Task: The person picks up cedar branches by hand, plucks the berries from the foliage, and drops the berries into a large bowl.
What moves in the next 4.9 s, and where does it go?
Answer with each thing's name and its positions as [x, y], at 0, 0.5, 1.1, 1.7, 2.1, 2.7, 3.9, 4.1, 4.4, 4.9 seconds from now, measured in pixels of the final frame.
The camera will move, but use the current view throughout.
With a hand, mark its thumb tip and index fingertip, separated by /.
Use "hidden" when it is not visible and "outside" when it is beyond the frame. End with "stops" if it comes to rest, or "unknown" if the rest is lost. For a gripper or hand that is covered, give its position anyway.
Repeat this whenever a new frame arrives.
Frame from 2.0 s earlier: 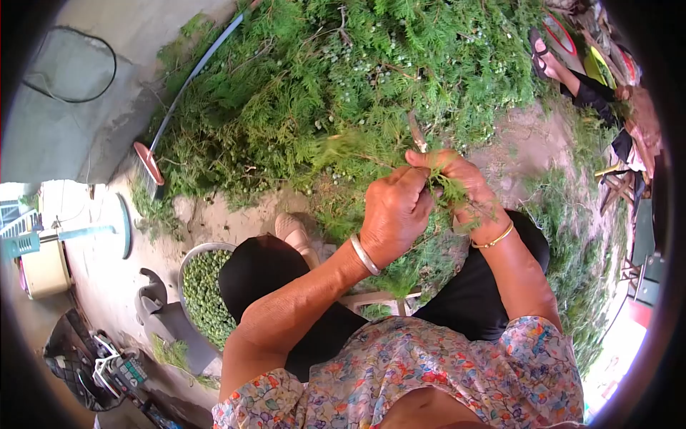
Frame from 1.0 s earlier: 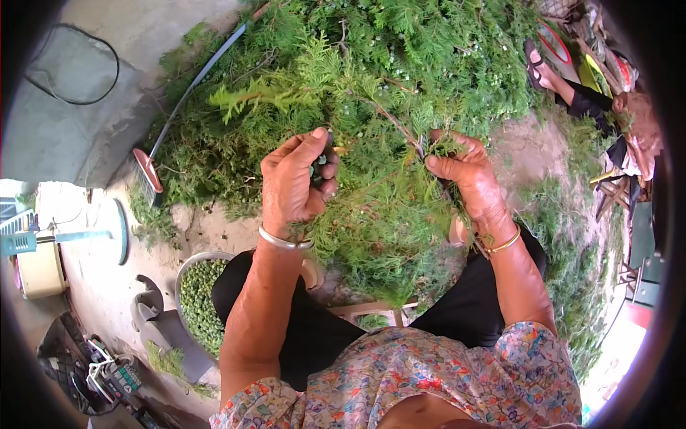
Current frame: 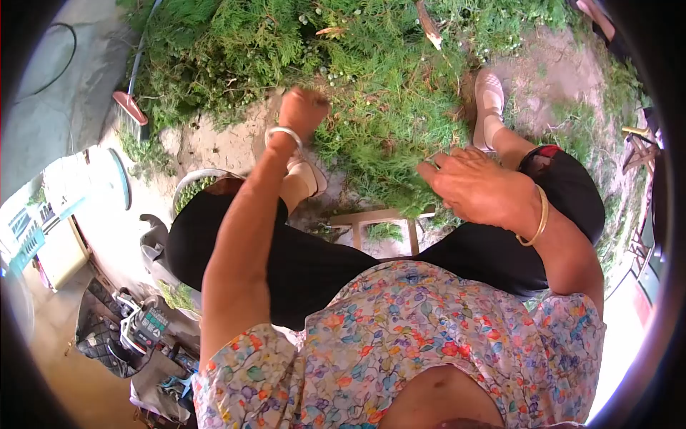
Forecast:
small cedar sprig: hidden [339, 121] [363, 94] [402, 20] [394, 24] [379, 50] [465, 25] [397, 73] hidden hidden
handful of green cedar berries: hidden hidden hidden [323, 24] [307, 49] hidden [210, 33] [198, 39] [160, 65] [150, 257]
left hand: [325, 106]/[324, 104] [340, 142]/[335, 139] [341, 97]/[338, 87] [363, 26]/[350, 6] [319, 1]/[323, 7] [345, 17]/[337, 15] outside/[223, 5] [179, 2]/[207, 4] [130, 42]/[153, 43] [134, 249]/[137, 244]
right hand: [455, 196]/[436, 172] [479, 129]/[464, 91] [470, 109]/[473, 93] [440, 50]/[450, 49] [449, 44]/[452, 46] [447, 66]/[425, 48] outside [418, 85]/[426, 99] [419, 101]/[431, 83] [439, 96]/[446, 78]

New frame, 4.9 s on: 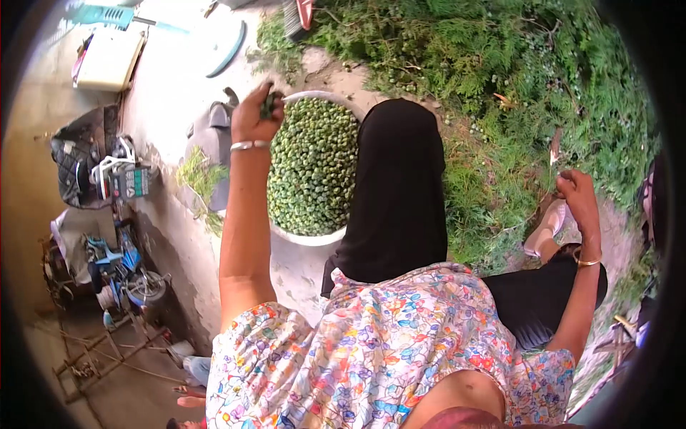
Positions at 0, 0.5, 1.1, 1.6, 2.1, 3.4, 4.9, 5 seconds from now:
left hand: [264, 84]/[270, 85] [268, 172]/[261, 172] [362, 59]/[354, 59] [477, 136]/[476, 127] [490, 142]/[481, 122] [472, 138]/[471, 141] [460, 116]/[458, 117] [458, 115]/[459, 117]
right hand: [560, 181]/[564, 177] [569, 200]/[574, 196] [586, 184]/[591, 186] [569, 186]/[574, 173] [567, 196]/[575, 167] [561, 201]/[567, 173] [558, 198]/[565, 166] [561, 190]/[566, 170]

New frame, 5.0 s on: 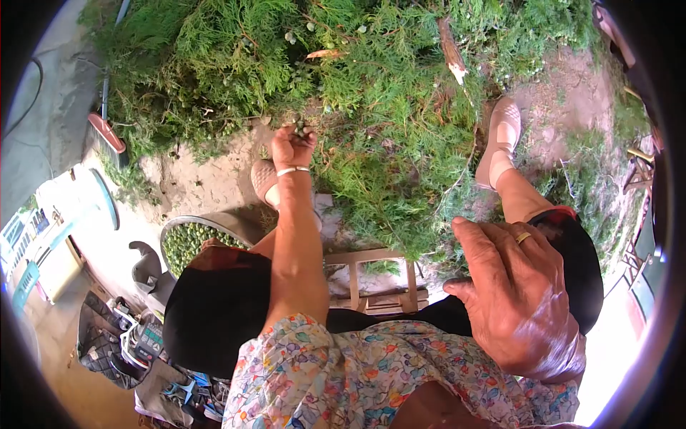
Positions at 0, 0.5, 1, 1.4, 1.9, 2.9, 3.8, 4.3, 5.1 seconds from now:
cedar sprig with brown stem: hidden hidden hidden [340, 127] [636, 172] hidden [618, 149] [580, 213] [614, 222]
handful of green cedar berries: [301, 134] [312, 141] [325, 150] [336, 158] [342, 176] outside outside outside [426, 423]
left hand: [288, 122]/[293, 120] [310, 63]/[306, 68] [307, 74]/[307, 74] [339, 133]/[339, 136] [576, 287]/[557, 259] unknown
right hand: [468, 279]/[473, 228] [465, 290]/[471, 219] [486, 283]/[489, 228] [495, 275]/[502, 230] [589, 254]/[571, 183] [585, 294]/[595, 256] [623, 190]/[613, 170] [570, 218]/[555, 236] [654, 173]/[637, 171]

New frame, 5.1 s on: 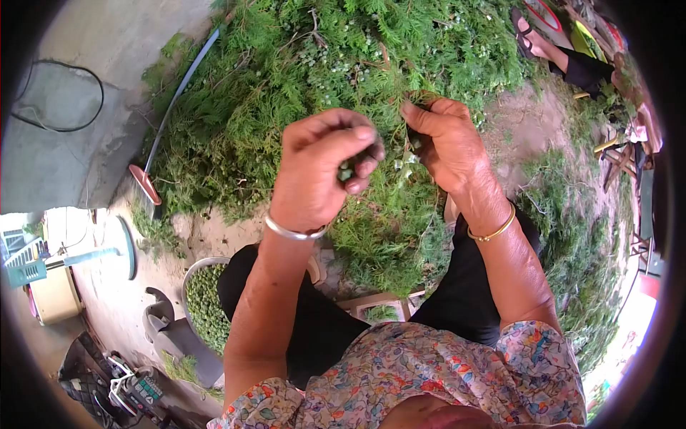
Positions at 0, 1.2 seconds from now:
cedar sprig with brown stem: [403, 127] [419, 121]
handful of green cedar berries: [347, 171] [362, 185]
left hand: [366, 134]/[375, 131] [380, 145]/[372, 148]
right hand: [402, 104]/[401, 110] [434, 90]/[428, 95]

